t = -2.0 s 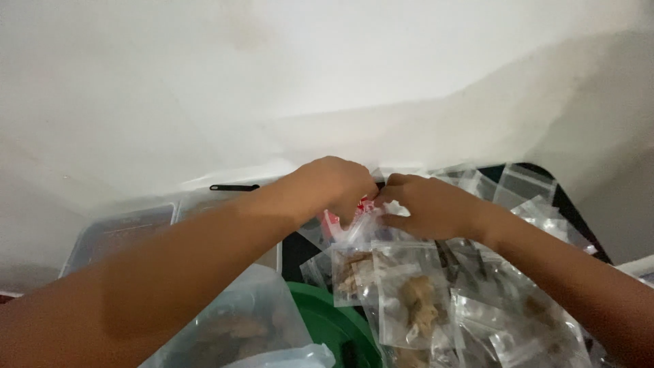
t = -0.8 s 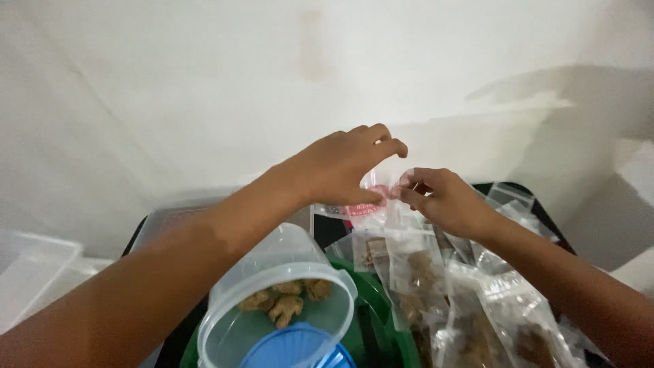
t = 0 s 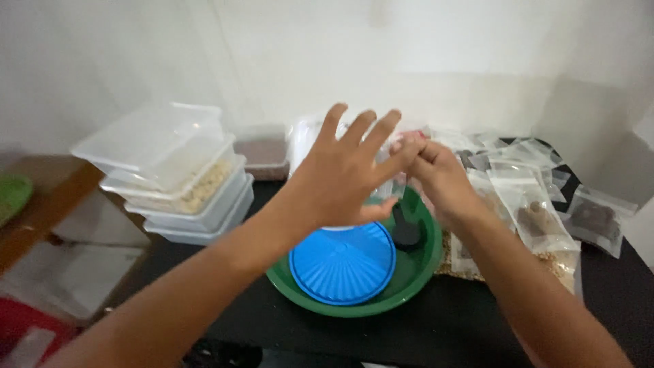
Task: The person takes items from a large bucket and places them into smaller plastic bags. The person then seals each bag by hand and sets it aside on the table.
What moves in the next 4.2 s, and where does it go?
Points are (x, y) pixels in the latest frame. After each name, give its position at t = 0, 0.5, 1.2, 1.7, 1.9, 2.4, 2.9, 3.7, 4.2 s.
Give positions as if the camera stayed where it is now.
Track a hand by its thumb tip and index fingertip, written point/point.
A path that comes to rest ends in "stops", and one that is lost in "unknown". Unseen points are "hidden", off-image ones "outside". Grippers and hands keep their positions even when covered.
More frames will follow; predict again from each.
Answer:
small clear zip bag: (386, 179) (352, 187) (333, 195) (320, 197) (323, 200) (317, 201) (319, 211) (307, 198) (305, 193)
left hand: (395, 200)/(417, 141) (368, 214)/(377, 165) (359, 218)/(345, 170) (337, 199)/(332, 204) (331, 191)/(326, 212) (338, 193)/(331, 209) (335, 198)/(332, 211) (342, 207)/(334, 218) (338, 204)/(331, 220)
right hand: (397, 149)/(396, 157) (372, 178)/(361, 186) (360, 192)/(359, 198) (341, 207)/(353, 217) (338, 213)/(349, 217) (338, 210)/(341, 202) (337, 212)/(336, 210) (341, 217)/(339, 210) (347, 210)/(349, 206)

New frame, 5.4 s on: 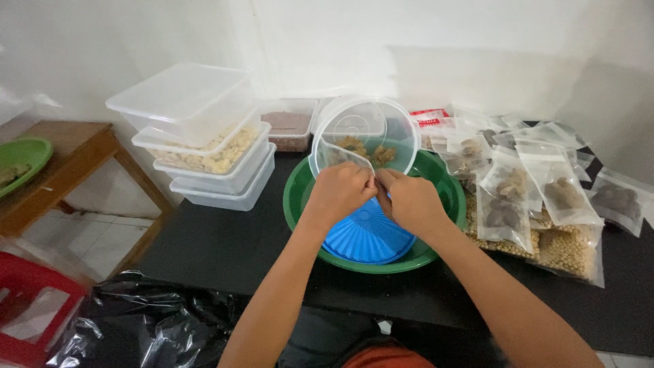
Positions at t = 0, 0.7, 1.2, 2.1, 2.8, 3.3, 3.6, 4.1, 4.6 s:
small clear zip bag: (344, 162) (348, 150) (345, 154) (359, 168) (376, 183) (363, 177) (357, 176) (354, 160) (340, 149)
left hand: (372, 176)/(358, 187) (377, 172)/(372, 173) (370, 172)/(357, 188) (384, 181)/(371, 148) (393, 211)/(400, 154) (385, 202)/(372, 150) (389, 207)/(374, 153) (375, 184)/(348, 134) (366, 168)/(330, 120)
right hand: (381, 187)/(383, 190) (384, 180)/(387, 183) (378, 184)/(381, 192) (380, 177)/(386, 181) (380, 179)/(376, 185) (388, 178)/(380, 173) (381, 194)/(369, 164) (402, 199)/(383, 177) (397, 173)/(391, 172)

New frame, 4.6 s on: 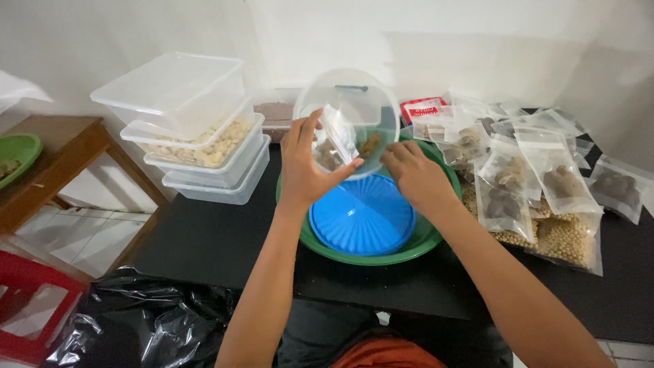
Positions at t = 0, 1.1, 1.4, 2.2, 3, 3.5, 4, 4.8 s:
clear round plastic bucket: (346, 125) (365, 163) (372, 158) stops
small clear zip bag: (333, 139) (338, 121) (331, 119) (326, 126) (338, 125) (350, 151) (352, 157) (354, 160)
knobby ginger piece: hidden hidden hidden hidden (394, 108) (389, 124) (387, 131) (391, 135)
left hand: (361, 159)/(323, 110) (366, 144)/(326, 97) (357, 138)/(323, 96) (357, 144)/(316, 114) (369, 143)/(346, 91) (380, 163)/(363, 111) (381, 167)/(369, 123) (385, 176)/(371, 128)
right hand: (393, 163)/(387, 162) (381, 150)/(387, 153) (374, 162)/(373, 157) (352, 193)/(350, 170) (397, 102)/(396, 91) (394, 130)/(389, 121) (392, 137)/(385, 127) (397, 131)/(392, 138)

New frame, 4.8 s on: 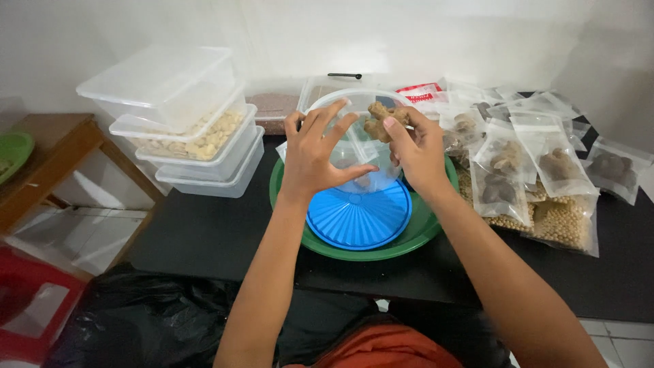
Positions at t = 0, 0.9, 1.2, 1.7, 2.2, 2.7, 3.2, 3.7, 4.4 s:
small clear zip bag: (345, 148) (346, 152) (346, 153) (343, 152) (342, 155) (350, 144) (352, 144) (357, 150) (365, 149)
knobby ginger piece: (382, 122) (382, 135) (378, 135) (357, 135) (349, 150) (348, 146) (351, 145) (350, 152) (355, 157)
left hand: (378, 164)/(361, 114) (379, 167)/(368, 120) (381, 166)/(368, 117) (376, 157)/(360, 114) (385, 159)/(369, 118) (385, 157)/(348, 98) (384, 161)/(353, 106) (388, 164)/(362, 110) (388, 164)/(368, 110)
right hand: (388, 118)/(383, 125) (383, 121)/(385, 146) (391, 130)/(377, 137) (368, 134)/(375, 129) (362, 142)/(359, 142) (362, 134)/(362, 140) (375, 124)/(371, 144) (367, 133)/(367, 147) (361, 141)/(373, 156)

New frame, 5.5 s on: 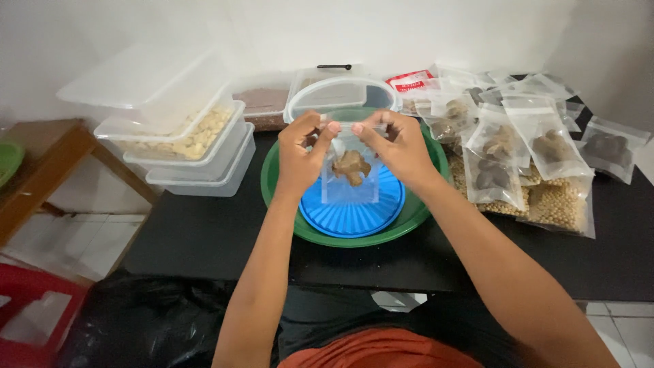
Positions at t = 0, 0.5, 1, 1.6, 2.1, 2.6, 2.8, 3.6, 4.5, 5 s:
clear round plastic bucket: (343, 123) (343, 123) (343, 123) (343, 123) (343, 123) (343, 123) (343, 123) (341, 132) (337, 146) (333, 138)
small clear zip bag: (349, 164) (352, 167) (354, 170) (345, 158) (321, 123) (335, 124) (369, 94) (465, 85) stops
knobby ginger piece: (350, 167) (353, 172) (353, 175) (343, 158) (332, 131) (344, 134) (370, 97) (465, 87) stops
small ginger piece: hidden hidden hidden hidden hidden hidden hidden hidden (327, 160) (323, 124)
left hand: (335, 119)/(332, 138) (346, 125)/(346, 142) (350, 128)/(352, 140) (331, 119)/(335, 129) (307, 114)/(316, 128) (322, 115)/(329, 118) (345, 123)/(338, 115) (355, 161)/(349, 139) (363, 217)/(362, 216) (366, 205)/(363, 202)
right hand: (358, 125)/(358, 134) (353, 130)/(361, 141) (355, 131)/(370, 143) (347, 130)/(353, 134) (345, 137)/(337, 139) (345, 144)/(337, 126) (375, 110)/(372, 90) (394, 110)/(389, 96) (341, 188)/(330, 144) (333, 142)/(336, 122)

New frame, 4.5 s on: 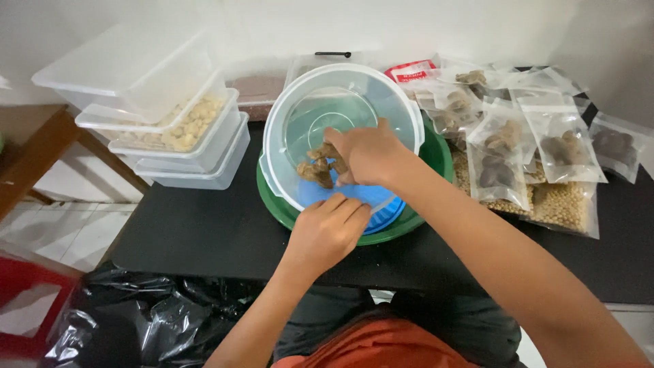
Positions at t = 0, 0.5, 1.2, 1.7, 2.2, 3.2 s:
clear round plastic bucket: (341, 141) (339, 133) (336, 145) (335, 147) (318, 145) (318, 145)
small ginger piece: (327, 153) (325, 115) (352, 148) (353, 149) hidden hidden
left hand: (366, 214)/(364, 213) (369, 203)/(366, 200) (359, 181)/(353, 162) (358, 181)/(352, 162) (402, 186)/(402, 151) (403, 213)/(386, 201)
right hand: (341, 183)/(331, 136) (336, 135)/(338, 114) (354, 131)/(368, 159) (357, 129)/(365, 158) (407, 102)/(399, 105) (371, 166)/(373, 163)

